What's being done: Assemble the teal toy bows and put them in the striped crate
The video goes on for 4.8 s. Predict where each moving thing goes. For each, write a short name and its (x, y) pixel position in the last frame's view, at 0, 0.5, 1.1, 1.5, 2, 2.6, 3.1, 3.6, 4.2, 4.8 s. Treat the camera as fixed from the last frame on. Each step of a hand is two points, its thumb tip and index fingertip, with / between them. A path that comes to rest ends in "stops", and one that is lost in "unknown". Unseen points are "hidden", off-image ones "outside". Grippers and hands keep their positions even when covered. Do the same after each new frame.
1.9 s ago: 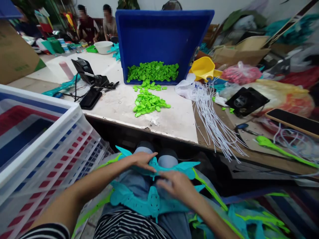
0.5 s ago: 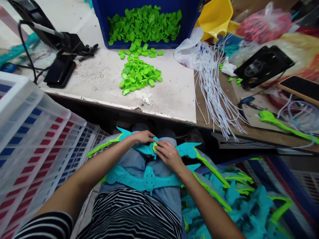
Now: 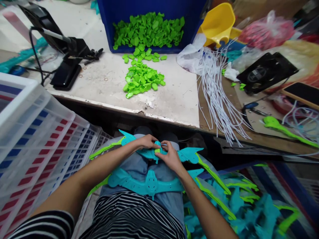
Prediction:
teal toy bow with green tips: (156, 153) (159, 153) (163, 147) (160, 148) (159, 148) (160, 148) (160, 150) (159, 149) (159, 149) (160, 147)
small green plastic cap: hidden hidden (171, 111) (166, 129) (160, 148) (159, 148) (162, 148) (160, 148) stops
left hand: (162, 148)/(157, 147) (161, 150)/(161, 142) (160, 149)/(159, 145) (162, 142)/(157, 144) (163, 143)/(158, 145) (165, 148)/(156, 145) (168, 144)/(158, 146) (168, 138)/(155, 145) (163, 149)/(157, 147) (160, 150)/(160, 141)
right hand: (155, 152)/(158, 144) (160, 103)/(158, 103) (168, 114)/(168, 110) (166, 133)/(163, 128) (160, 151)/(157, 146) (157, 150)/(161, 140) (161, 150)/(162, 144) (159, 151)/(159, 145) (160, 152)/(159, 144) (156, 151)/(160, 135)

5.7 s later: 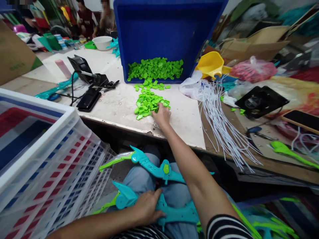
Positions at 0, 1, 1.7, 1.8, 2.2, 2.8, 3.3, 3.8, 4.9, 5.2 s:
teal toy bow with green tips: (162, 210) (166, 217) (166, 213) (166, 218) (168, 212) (171, 206) (170, 201) (167, 214) (162, 205) (159, 205)
small green plastic cap: hidden (186, 121) (182, 134) (181, 134) (180, 144) (167, 200) (166, 204) hidden hidden hidden
small green plastic cap: hidden (170, 120) (170, 120) (170, 120) (170, 120) (170, 120) (170, 120) (170, 120) (176, 135) (164, 194)
left hand: (164, 214)/(161, 190) (167, 212)/(167, 194) (168, 207)/(165, 191) (165, 209)/(165, 193) (160, 217)/(165, 199) (175, 197)/(164, 193) (170, 201)/(162, 192) (157, 213)/(168, 207) (162, 198)/(162, 188) (162, 191)/(159, 195)
right hand: (151, 110)/(156, 105) (188, 123)/(185, 117) (184, 135)/(180, 132) (182, 137)/(179, 134) (178, 146)/(178, 142) (168, 209)/(163, 200) (165, 201)/(171, 188) (182, 159)/(176, 154) (172, 134)/(174, 131) (165, 198)/(162, 190)

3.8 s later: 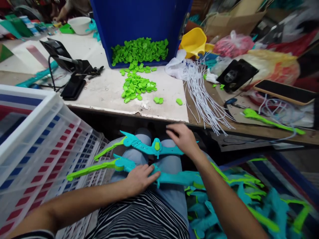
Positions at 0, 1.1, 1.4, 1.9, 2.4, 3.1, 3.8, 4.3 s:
teal toy bow with green tips: (158, 176) (153, 172) (151, 171) (150, 173) (151, 170) (151, 178) (156, 180) (156, 180)
small green plastic cap: (157, 100) (163, 111) (154, 161) (151, 172) hidden hidden (156, 177) (156, 177)
white bow string: hidden hidden hidden hidden hidden hidden (223, 172) (218, 181)
left hand: (151, 179)/(160, 174) (154, 168)/(155, 162) (154, 162)/(151, 167) (156, 164)/(153, 167) (153, 169)/(153, 164) (156, 169)/(157, 162) (205, 222)/(203, 223) (217, 215)/(218, 217)
right hand: (168, 131)/(163, 128) (159, 112)/(161, 110) (155, 165)/(153, 160) (151, 176)/(149, 172) (146, 175)/(150, 158) (224, 133)/(220, 130) (244, 237)/outside (232, 221)/(227, 220)

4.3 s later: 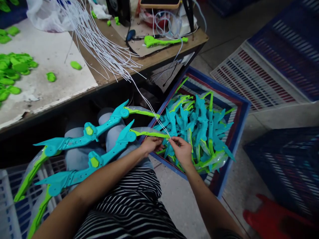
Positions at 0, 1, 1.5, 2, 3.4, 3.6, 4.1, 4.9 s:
teal toy bow with green tips: (90, 133) (90, 133) (90, 133) (90, 133) (89, 131) (91, 131) (85, 132) (85, 128)
white bow string: (156, 118) (159, 144) (136, 157) hidden (137, 159) (137, 159) (137, 159) hidden
white bow string: (147, 104) (157, 101) (153, 102) (151, 105) (150, 120) (113, 123) (80, 150) (36, 152)
left hand: (163, 141)/(165, 141) (141, 148)/(140, 152) (102, 169)/(98, 180) unknown
right hand: (169, 138)/(169, 139) (166, 137)/(169, 139) (165, 139)/(169, 140) (170, 137)/(173, 137) (156, 120)/(161, 110) (156, 121)/(164, 107) (95, 132)/(89, 127) (74, 135)/(69, 133)

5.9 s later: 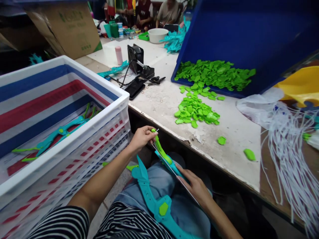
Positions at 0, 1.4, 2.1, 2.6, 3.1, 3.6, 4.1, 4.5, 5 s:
teal toy bow with green tips: (189, 183) (195, 187) (198, 191) (199, 195) (195, 204) (189, 204) stops
teal toy bow with green tips: (162, 210) (162, 210) (162, 210) (162, 210) (162, 210) (156, 207) (173, 235) (179, 237) outside
white bow string: hidden hidden hidden hidden hidden hidden outside outside (163, 228)
white bow string: (179, 181) (209, 188) (222, 198) (228, 203) (179, 183) (150, 170) (150, 170) hidden hidden
left hand: (160, 133)/(156, 131) (155, 129)/(154, 131) (157, 127)/(154, 130) (158, 132)/(159, 133) (154, 140)/(155, 139) (121, 197)/(122, 198) (134, 202)/(134, 210) (136, 188)/(134, 187) (131, 157)/(131, 158)
right hand: (178, 174)/(174, 163) (155, 137)/(153, 139) (157, 131)/(154, 124) (161, 130)/(158, 132) (162, 139)/(158, 140) (123, 170)/(120, 157) (131, 182)/(129, 164) (140, 184)/(137, 167) (140, 183)/(137, 167)

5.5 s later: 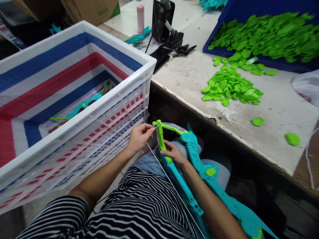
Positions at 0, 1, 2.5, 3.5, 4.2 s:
teal toy bow with green tips: (192, 201) (189, 202) (189, 197) (185, 208) (191, 196)
white bow string: (174, 189) (172, 188) (184, 191) (164, 187) (194, 185)
left hand: (157, 127)/(154, 130) (159, 125)/(155, 124) (159, 119)/(156, 122) (152, 133)/(154, 134) (187, 184)/(194, 184)
right hand: (160, 153)/(156, 140) (158, 122)/(158, 125) (160, 122)/(156, 114) (158, 131)/(155, 132) (207, 169)/(202, 155)

